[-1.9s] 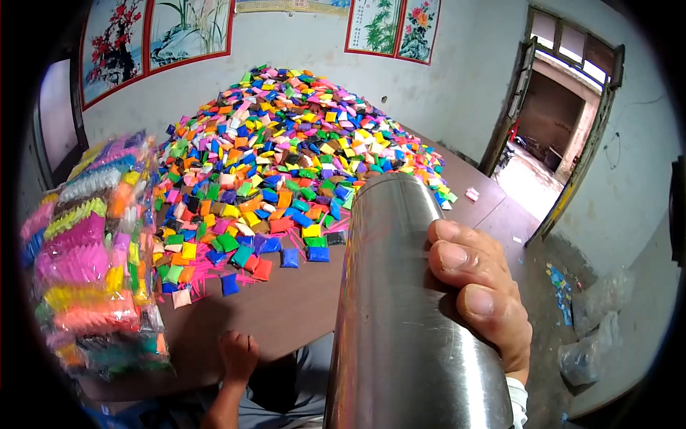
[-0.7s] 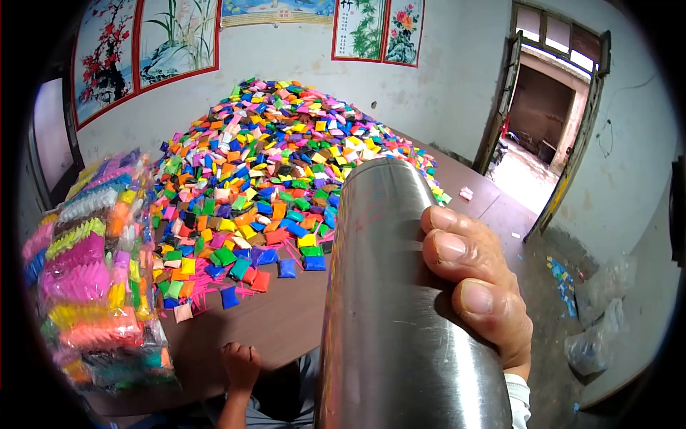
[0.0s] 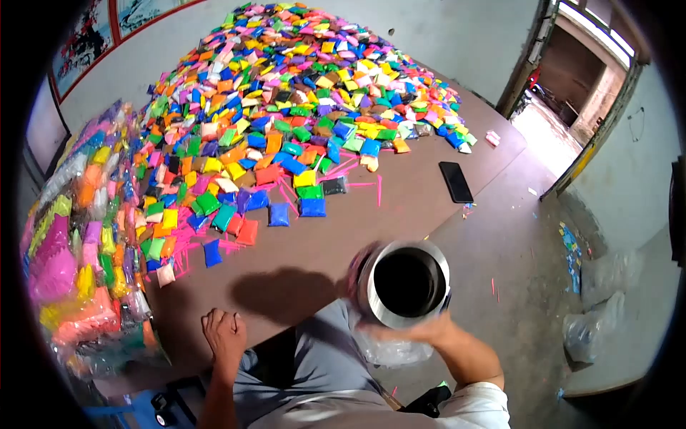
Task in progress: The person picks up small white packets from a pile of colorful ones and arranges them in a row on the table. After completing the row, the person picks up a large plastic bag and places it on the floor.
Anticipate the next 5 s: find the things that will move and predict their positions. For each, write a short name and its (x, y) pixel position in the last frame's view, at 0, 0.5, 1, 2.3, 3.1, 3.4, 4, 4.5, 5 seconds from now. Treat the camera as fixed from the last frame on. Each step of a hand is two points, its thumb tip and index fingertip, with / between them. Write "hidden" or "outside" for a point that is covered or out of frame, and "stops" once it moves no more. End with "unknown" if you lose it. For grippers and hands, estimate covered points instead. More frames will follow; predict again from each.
stainless steel thermos: (399, 284) (383, 180) hidden (405, 150) stops
small white packet: (226, 184) (226, 184) (226, 184) (226, 184) (226, 184) (226, 184) (226, 184) (221, 173) (200, 279)
left hand: (237, 317)/(234, 323) (237, 319)/(234, 323) (244, 318)/(237, 316) (236, 318)/(232, 325) (237, 318)/(233, 325) (233, 318)/(229, 326) (223, 291)/(219, 298) (209, 284)/(208, 297) (190, 282)/(203, 283)
right hand: (368, 326)/(380, 262) (368, 167)/(376, 176) (390, 147)/(401, 145) (444, 176)/(463, 183) (443, 217)/(441, 225) (319, 249)/(330, 255) (236, 210)/(242, 193) (224, 178)/(226, 183) (207, 280)/(208, 281)

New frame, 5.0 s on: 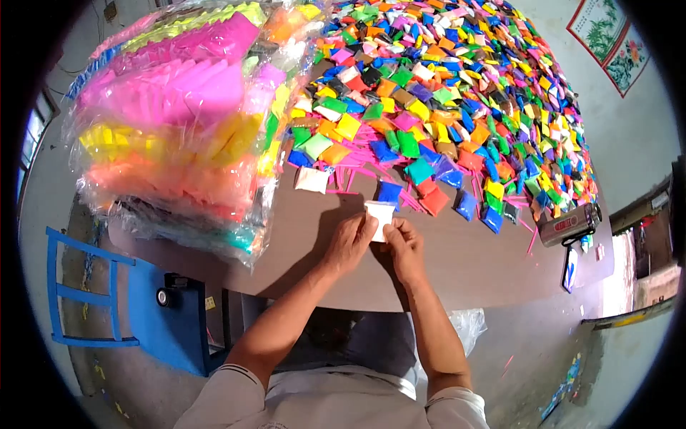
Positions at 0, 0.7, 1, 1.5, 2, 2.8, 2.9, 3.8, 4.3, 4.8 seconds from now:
small white packet: (378, 219) (387, 225) (388, 225) (388, 230) (389, 232) (390, 229) (391, 229) (376, 236) (378, 239) (379, 241)
left hand: (376, 219)/(376, 224) (389, 238)/(385, 235) (386, 240)/(381, 233) (385, 246)/(383, 241) (384, 249)/(380, 245) (379, 238)/(375, 245) (374, 234)/(374, 241) (377, 246)/(381, 237) (376, 248)/(379, 240) (378, 251)/(378, 244)
right hand: (388, 225)/(382, 225) (394, 222)/(390, 230) (392, 225)/(386, 220) (392, 226)/(386, 224) (392, 226)/(385, 226) (389, 233)/(388, 223) (390, 232)/(392, 224) (381, 234)/(374, 229) (383, 232)/(376, 231) (378, 238)/(376, 235)

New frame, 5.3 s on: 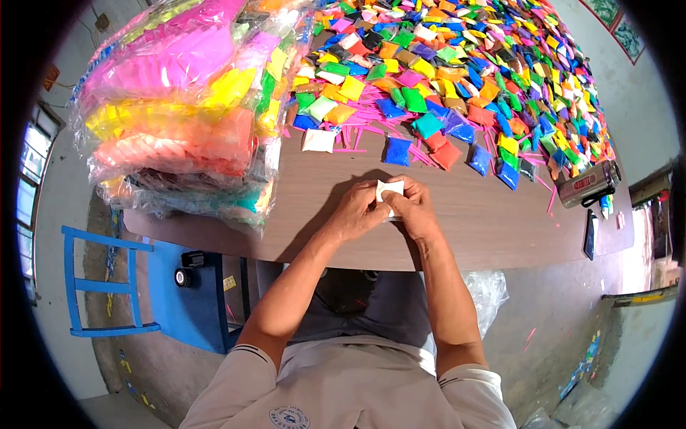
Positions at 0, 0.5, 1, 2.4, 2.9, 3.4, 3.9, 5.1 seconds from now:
left hand: (386, 208)/(385, 200) (386, 204)/(389, 193) (387, 203)/(389, 194) (380, 198)/(370, 201) (382, 196)/(372, 194) (384, 200)/(373, 201) (380, 197)/(371, 200) (386, 199)/(383, 198)
right hand: (385, 194)/(382, 188) (385, 190)/(382, 185) (384, 191)/(383, 185) (390, 189)/(386, 185) (390, 189)/(384, 182) (395, 184)/(387, 177) stops

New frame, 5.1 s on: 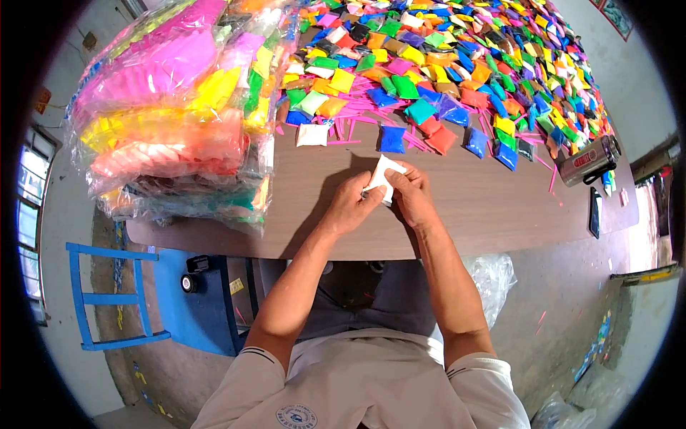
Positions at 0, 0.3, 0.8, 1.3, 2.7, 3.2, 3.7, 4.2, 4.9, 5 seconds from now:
small white packet: (385, 177) (383, 171) (388, 176) (389, 178) (381, 175) (396, 165) (314, 172) (299, 177) stops
small white packet: (312, 134) (312, 134) (312, 134) (312, 134) (312, 134) (312, 134) (312, 134) (302, 136) (396, 208) (396, 211)
left hand: (383, 187)/(380, 187) (381, 184)/(376, 186) (387, 189)/(386, 181) (390, 193)/(384, 188) (383, 189)/(382, 184) (379, 189)/(367, 201) (379, 217)/(369, 218) (374, 219)/(371, 217) (382, 213)/(374, 214) (384, 216)/(375, 214)
right hand: (388, 170)/(379, 165) (384, 169)/(377, 167) (388, 169)/(380, 172) (388, 174)/(383, 170) (381, 174)/(374, 173) (397, 162)/(393, 164) (315, 166)/(319, 159) (309, 139)/(314, 125) (393, 210)/(392, 201) (390, 213)/(388, 205)

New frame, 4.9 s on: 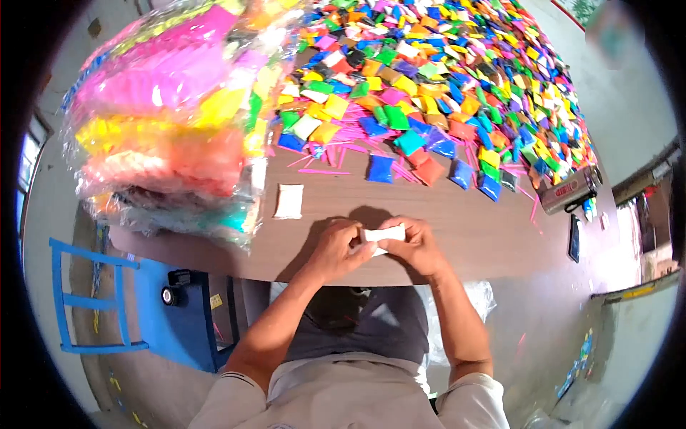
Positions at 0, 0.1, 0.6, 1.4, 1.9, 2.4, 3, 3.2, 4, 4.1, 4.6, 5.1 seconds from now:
small white packet: (383, 237) (382, 239) (371, 228) (371, 229) (373, 230) (377, 233) (369, 228) (374, 231) (330, 198) (321, 201) stops
left hand: (370, 242)/(361, 242) (371, 245)/(362, 241) (361, 237)/(358, 240) (369, 249)/(362, 252) (370, 250)/(365, 253) (376, 256)/(369, 253) (370, 245)/(358, 257) (372, 247)/(360, 260) (369, 254)/(349, 260) stops
right hand: (381, 239)/(379, 230) (378, 242)/(375, 234) (373, 226)/(368, 229) (374, 225)/(368, 226) (372, 225)/(367, 223) (372, 228)/(368, 223) (379, 223)/(371, 223) (375, 228)/(370, 227) (329, 194)/(335, 188) (316, 198)/(323, 192) (312, 201)/(317, 196) (313, 102)/(315, 95)

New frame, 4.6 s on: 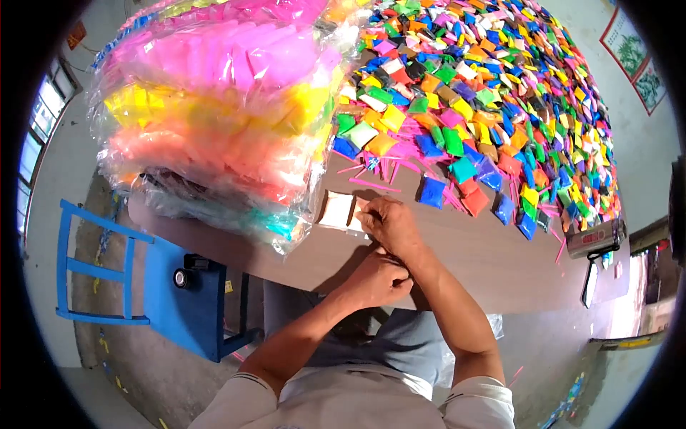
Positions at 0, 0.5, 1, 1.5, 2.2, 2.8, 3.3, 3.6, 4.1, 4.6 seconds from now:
small white packet: (373, 103) (370, 103) (388, 100) (429, 266) (425, 267) (427, 267) (424, 264) (424, 264) (408, 219) (392, 221)
left hand: (406, 282)/(395, 283) (411, 279)/(394, 283) (407, 272)/(393, 275) (415, 279)/(408, 272) (412, 279)/(398, 276) (418, 276)/(395, 275) (416, 272)/(401, 275) (417, 274)/(402, 273) (411, 276)/(391, 278) (409, 282)/(391, 283)
right hand: (362, 215)/(367, 211) (374, 110)/(376, 103) (388, 98)/(386, 105) (433, 270)/(432, 257) (430, 267)/(424, 258) (427, 270)/(422, 260) (427, 262)/(417, 262) (421, 261)/(415, 256) (409, 214)/(409, 208) (391, 220)/(403, 204)

